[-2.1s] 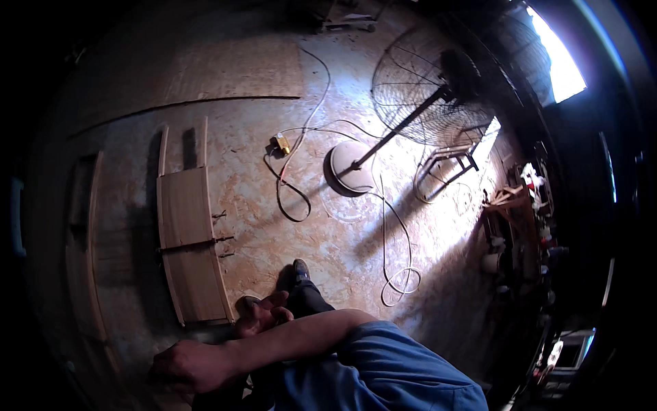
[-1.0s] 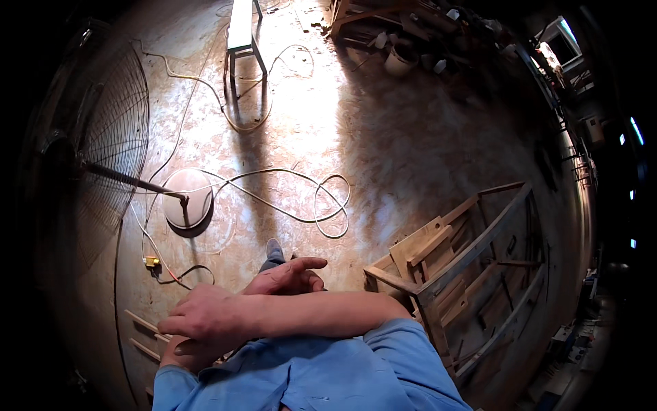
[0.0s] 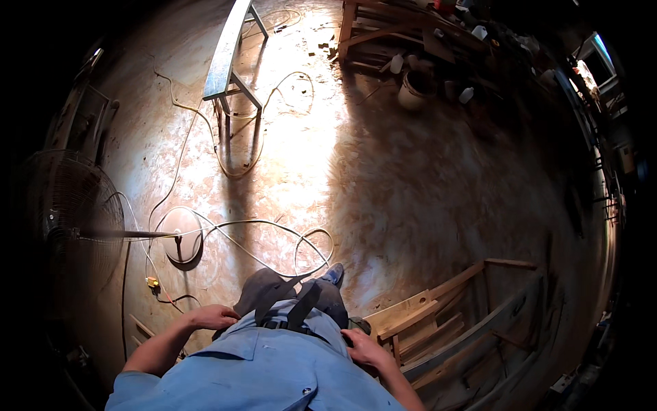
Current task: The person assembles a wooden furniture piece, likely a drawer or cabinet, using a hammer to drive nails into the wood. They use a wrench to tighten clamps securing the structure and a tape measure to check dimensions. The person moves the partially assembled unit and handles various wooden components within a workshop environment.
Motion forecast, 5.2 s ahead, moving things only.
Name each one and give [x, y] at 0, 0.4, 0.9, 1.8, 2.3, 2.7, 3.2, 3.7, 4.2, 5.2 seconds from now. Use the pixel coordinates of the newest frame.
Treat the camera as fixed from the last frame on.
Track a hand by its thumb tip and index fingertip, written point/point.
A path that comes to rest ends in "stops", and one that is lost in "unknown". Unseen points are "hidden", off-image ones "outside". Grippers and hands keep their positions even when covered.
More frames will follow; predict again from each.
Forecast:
left hand: [236, 324]/[239, 320] [254, 301]/[261, 294] [251, 210]/[255, 211] [284, 152]/[281, 160] [265, 159]/[265, 162] [261, 174]/[266, 178] [281, 186]/[283, 189] [283, 194]/[287, 203] [304, 201]/[307, 209] [316, 171]/[314, 178]
right hand: [342, 345]/[341, 331] [372, 323]/[369, 309] [372, 252]/[371, 254] [406, 181]/[401, 186] [393, 194]/[390, 200] [396, 196]/[392, 202] [427, 161]/[419, 174] [418, 191]/[417, 201] [435, 192]/[434, 203] [436, 189]/[428, 193]

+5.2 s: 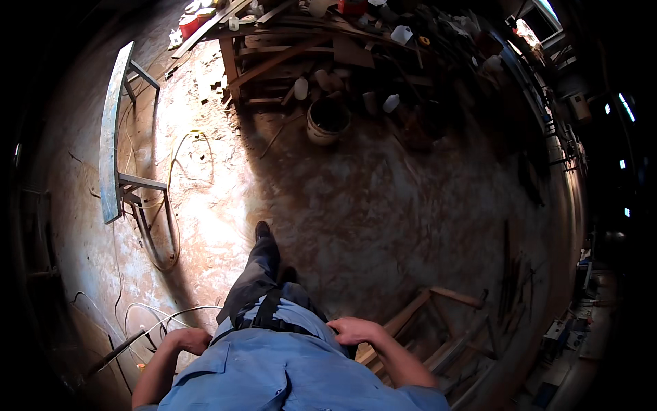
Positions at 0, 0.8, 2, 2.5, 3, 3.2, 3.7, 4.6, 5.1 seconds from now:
left hand: [213, 354]/[216, 348] [201, 243]/[203, 242] [239, 302]/[242, 302] [222, 321]/[223, 321] [201, 325]/[204, 326] [180, 309]/[183, 311] [124, 262]/[127, 263] [146, 232]/[146, 234] [143, 230]/[143, 233]
right hand: [328, 340]/[325, 331] [330, 257]/[333, 252] [358, 189]/[359, 191] [296, 198]/[303, 200] [198, 186]/[207, 186] [170, 182]/[177, 179] [107, 172]/[108, 165] unknown

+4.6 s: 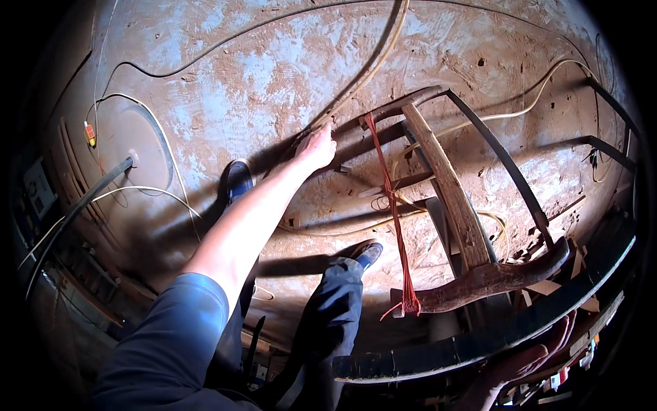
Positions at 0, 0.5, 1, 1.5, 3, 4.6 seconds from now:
small thin wooden peg: hidden [331, 116] [328, 124] [300, 211] outside outside
left hand: [330, 140]/[326, 125] [334, 119]/[324, 113] [332, 125]/[327, 122] [290, 222]/[290, 216] outside outside

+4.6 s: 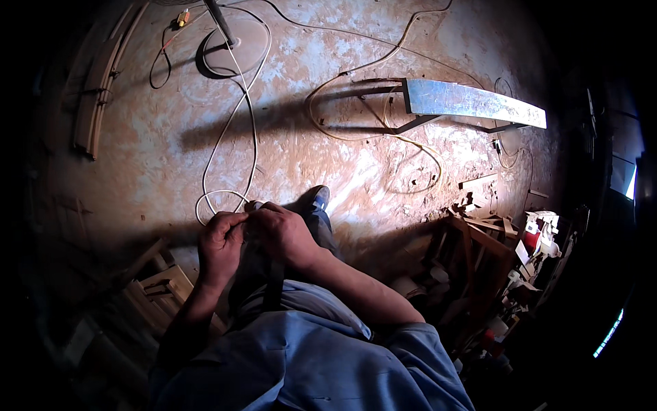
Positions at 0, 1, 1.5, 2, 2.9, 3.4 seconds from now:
left hand: [241, 225]/[243, 217] [344, 151]/[345, 147] [340, 124]/[341, 122] [358, 134]/[357, 132] [356, 134]/[357, 133] [300, 158]/[297, 160]
right hand: [257, 231]/[255, 220] [392, 178]/[391, 187] [409, 145]/[407, 149] [458, 100]/[463, 96] [457, 104]/[462, 103] [437, 145]/[442, 149]

